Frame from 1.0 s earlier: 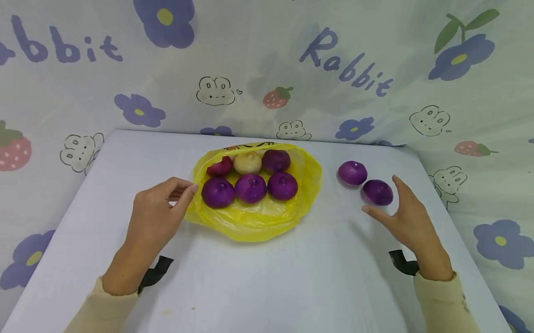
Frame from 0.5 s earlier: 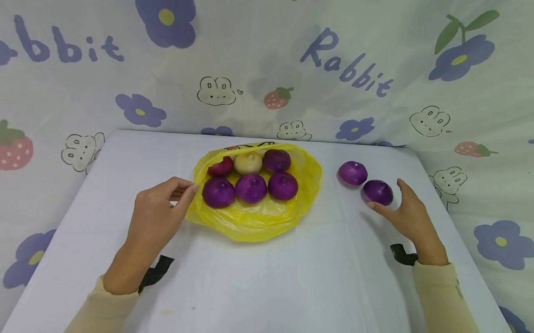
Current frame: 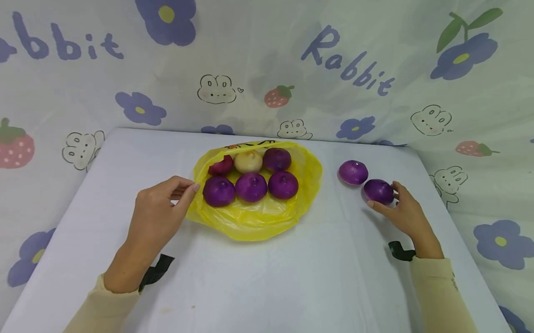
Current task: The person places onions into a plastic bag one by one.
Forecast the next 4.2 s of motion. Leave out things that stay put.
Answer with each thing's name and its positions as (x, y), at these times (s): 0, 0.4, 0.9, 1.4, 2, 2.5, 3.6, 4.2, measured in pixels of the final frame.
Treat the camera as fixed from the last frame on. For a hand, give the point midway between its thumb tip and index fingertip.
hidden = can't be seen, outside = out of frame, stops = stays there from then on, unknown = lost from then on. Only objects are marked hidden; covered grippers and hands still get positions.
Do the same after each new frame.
dark purple onion: (378, 192) (378, 192) (379, 192) (378, 192) (379, 194) (378, 196) (355, 196) (316, 200)
right hand: (376, 192) (376, 193) (374, 194) (374, 194) (374, 196) (373, 198) (348, 201) (311, 205)

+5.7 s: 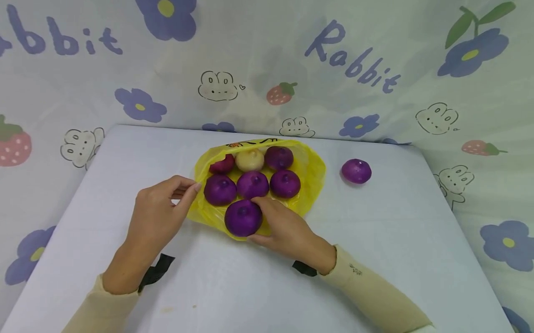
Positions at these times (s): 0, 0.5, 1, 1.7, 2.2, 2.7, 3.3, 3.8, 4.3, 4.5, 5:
right hand: (239, 222) (235, 222) (238, 220) (249, 218) (282, 205) (338, 176) (357, 166) (352, 166) (351, 171) stops

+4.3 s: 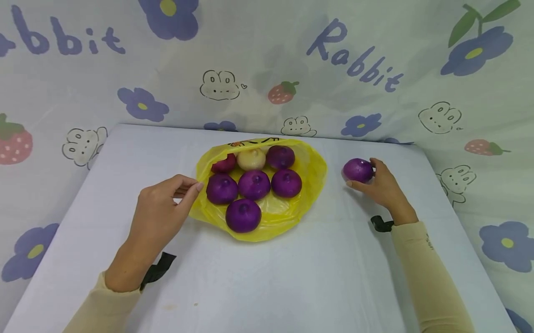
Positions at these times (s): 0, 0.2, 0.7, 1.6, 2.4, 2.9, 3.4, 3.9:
light purple onion: (358, 171) (357, 172) (358, 172) (361, 176) (324, 194) (287, 205) (275, 211) (275, 212)
right hand: (353, 171) (352, 173) (353, 174) (356, 178) (318, 197) (279, 209) (268, 213) (268, 214)

